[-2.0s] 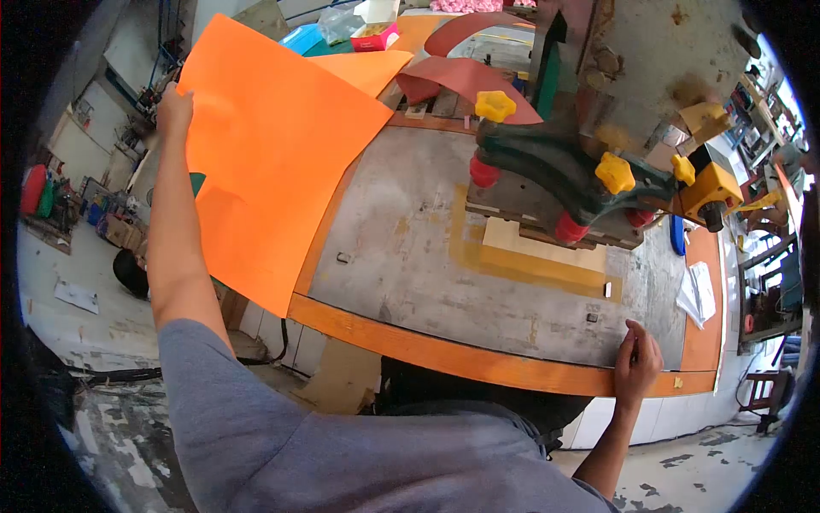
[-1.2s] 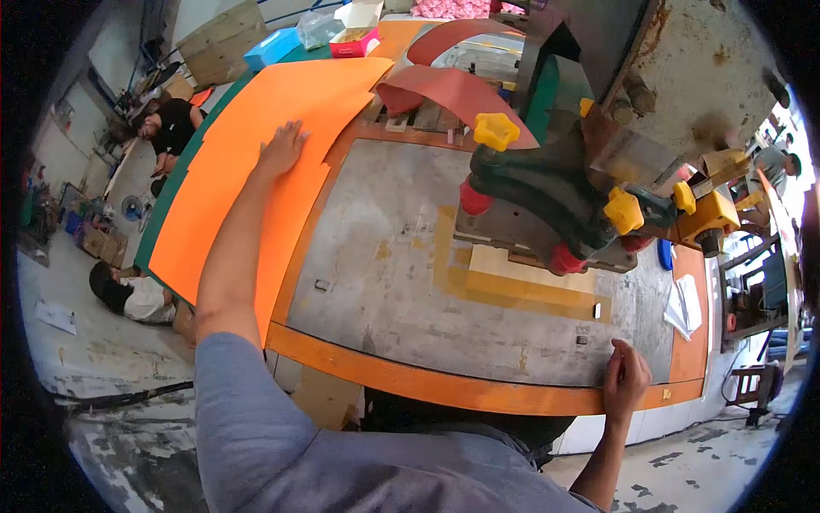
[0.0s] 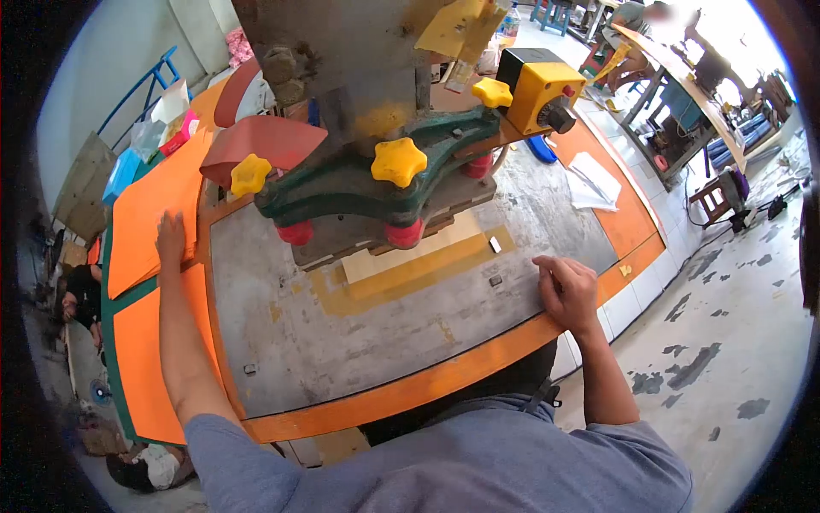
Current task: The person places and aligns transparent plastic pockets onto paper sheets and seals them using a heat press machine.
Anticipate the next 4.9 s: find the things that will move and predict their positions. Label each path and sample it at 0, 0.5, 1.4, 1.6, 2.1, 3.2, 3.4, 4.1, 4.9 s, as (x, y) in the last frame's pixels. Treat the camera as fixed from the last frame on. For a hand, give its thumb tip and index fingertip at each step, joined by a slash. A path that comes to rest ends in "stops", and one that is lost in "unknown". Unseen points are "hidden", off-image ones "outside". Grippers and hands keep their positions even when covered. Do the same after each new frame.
orange paper sheet: (156, 359) (169, 349) (179, 356) (173, 363) (197, 382) (322, 357) (314, 347) (366, 334) (369, 346)
left hand: (178, 213)/(165, 210) (205, 338)/(179, 343) (184, 351)/(184, 369) (179, 350)/(172, 367) (234, 330)/(222, 342) (393, 335)/(391, 306) (339, 350)/(330, 317) (386, 334)/(367, 291) (393, 339)/(375, 301)
right hand: (545, 273)/(540, 265) (545, 274)/(541, 263) (555, 280)/(554, 268) (556, 282)/(552, 271) (554, 272)/(547, 264) (556, 269)/(548, 263) (551, 272)/(545, 264) (506, 337)/(499, 301) (515, 302)/(508, 270)

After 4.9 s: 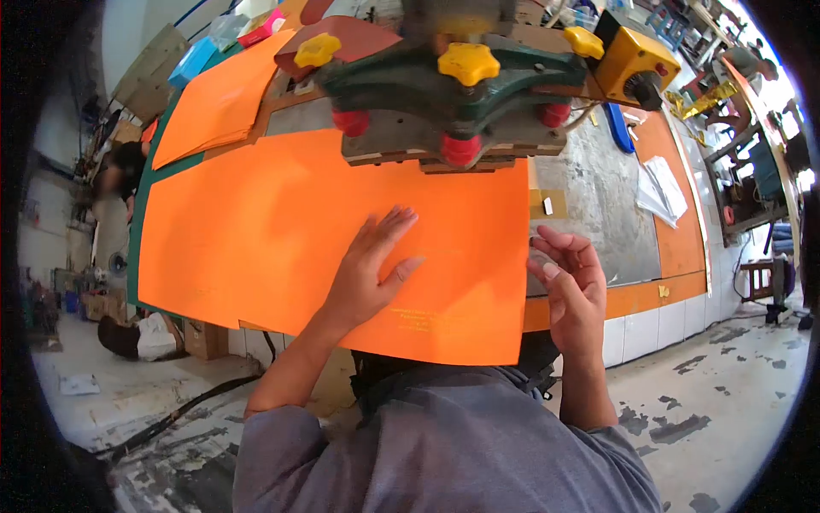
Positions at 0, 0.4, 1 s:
orange paper sheet: (382, 244) (381, 241) (415, 246)
left hand: (415, 261)/(410, 217) (266, 195)/(250, 178) (280, 182)/(256, 166)
right hand: (549, 268)/(553, 233) (518, 250)/(536, 204) (563, 201)/(558, 185)

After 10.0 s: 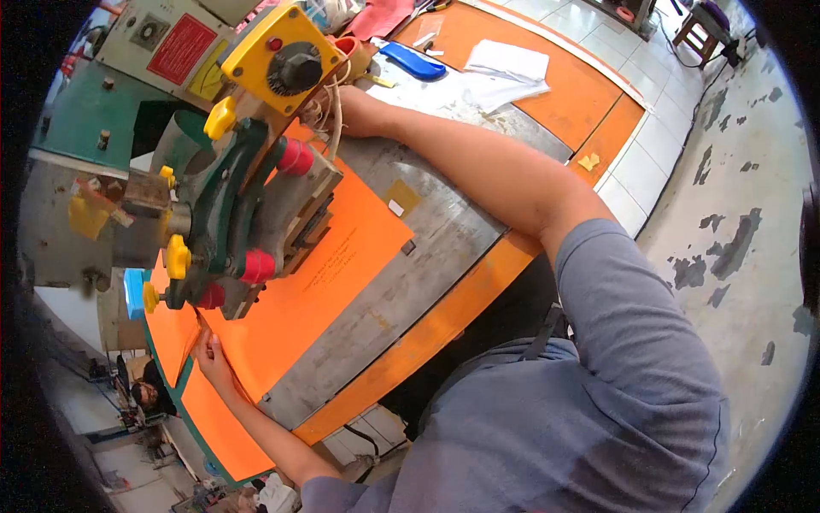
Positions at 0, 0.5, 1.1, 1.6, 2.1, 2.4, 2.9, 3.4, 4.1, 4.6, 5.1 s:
left hand: (211, 335)/(206, 329) (211, 333)/(209, 327) (212, 334)/(208, 328) (214, 335)/(210, 329) (216, 338)/(211, 331) (212, 335)/(208, 327) (196, 354)/(191, 349) (181, 400)/(182, 392) (190, 407)/(190, 402) (190, 408)/(194, 407) (191, 408)/(189, 399)
right hand: (317, 128)/(307, 118) (314, 134)/(312, 122) (332, 133)/(318, 121) (338, 125)/(325, 115) (337, 118)/(323, 112) (335, 118)/(321, 115) (450, 82)/(436, 75) (521, 86)/(517, 76) (520, 91)/(520, 85) (517, 97)/(511, 82) (510, 79)/(512, 62)

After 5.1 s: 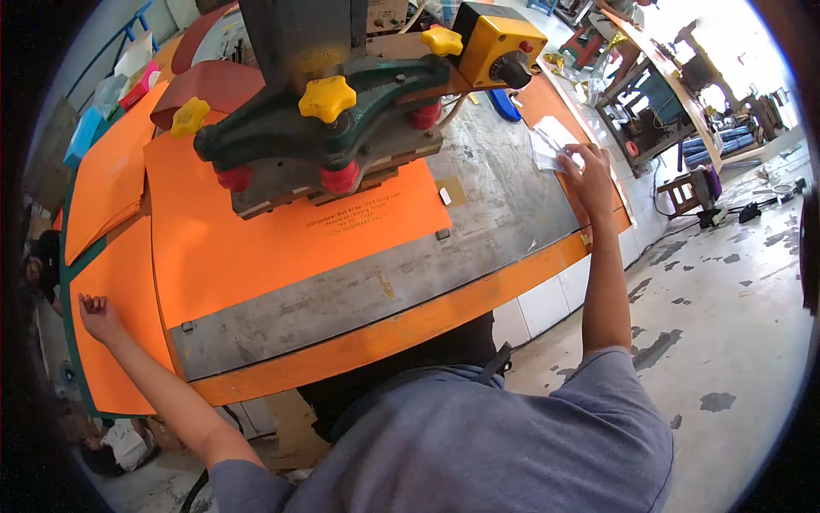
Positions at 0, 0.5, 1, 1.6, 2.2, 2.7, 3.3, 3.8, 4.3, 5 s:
right hand: (564, 156)/(571, 146) (568, 154)/(572, 143) (576, 140)/(575, 141) (592, 120)/(583, 120) (567, 153)/(575, 149) (589, 136)/(593, 138) (582, 144)/(587, 133) (560, 166)/(560, 158) (565, 153)/(568, 149) (559, 160)/(559, 155)

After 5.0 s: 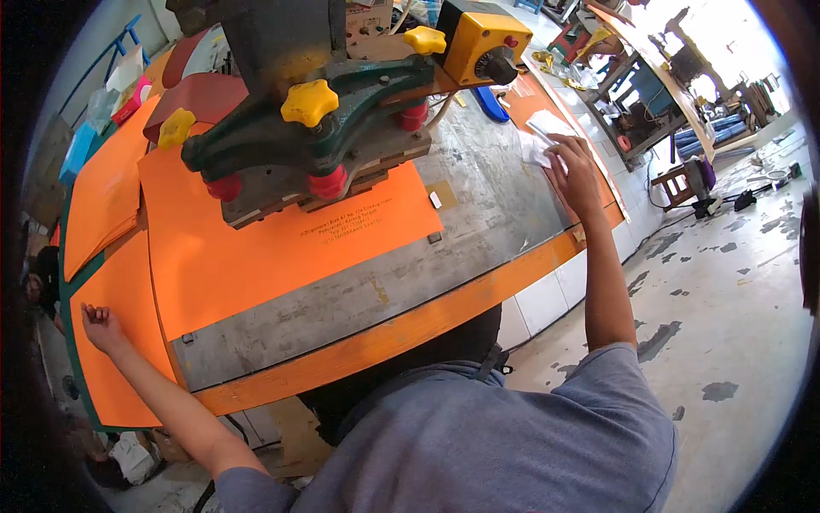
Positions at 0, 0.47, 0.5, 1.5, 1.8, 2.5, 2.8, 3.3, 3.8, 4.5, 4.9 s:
transparent plastic pocket: hidden (556, 154) (556, 154) (531, 160) (502, 210) (489, 275) (451, 334) (435, 375) (435, 373) (390, 321) (381, 317)
left hand: (81, 308)/(83, 299) (81, 308)/(83, 298) (81, 308)/(83, 298) (77, 307)/(79, 297) (75, 307)/(79, 296) (74, 306)/(76, 298) (73, 305)/(75, 295) (74, 305)/(77, 296) (72, 311)/(75, 302) (366, 350)/(346, 320) (373, 322)/(362, 316)
right hand: (549, 158)/(548, 153) (569, 142)/(574, 153) (569, 142)/(574, 155) (550, 156)/(544, 169) (505, 187)/(513, 200) (484, 240)/(498, 261) (452, 311)/(468, 314) (427, 361)/(436, 358) (424, 363)/(443, 354) (400, 311)/(410, 306) (391, 325)/(394, 306)

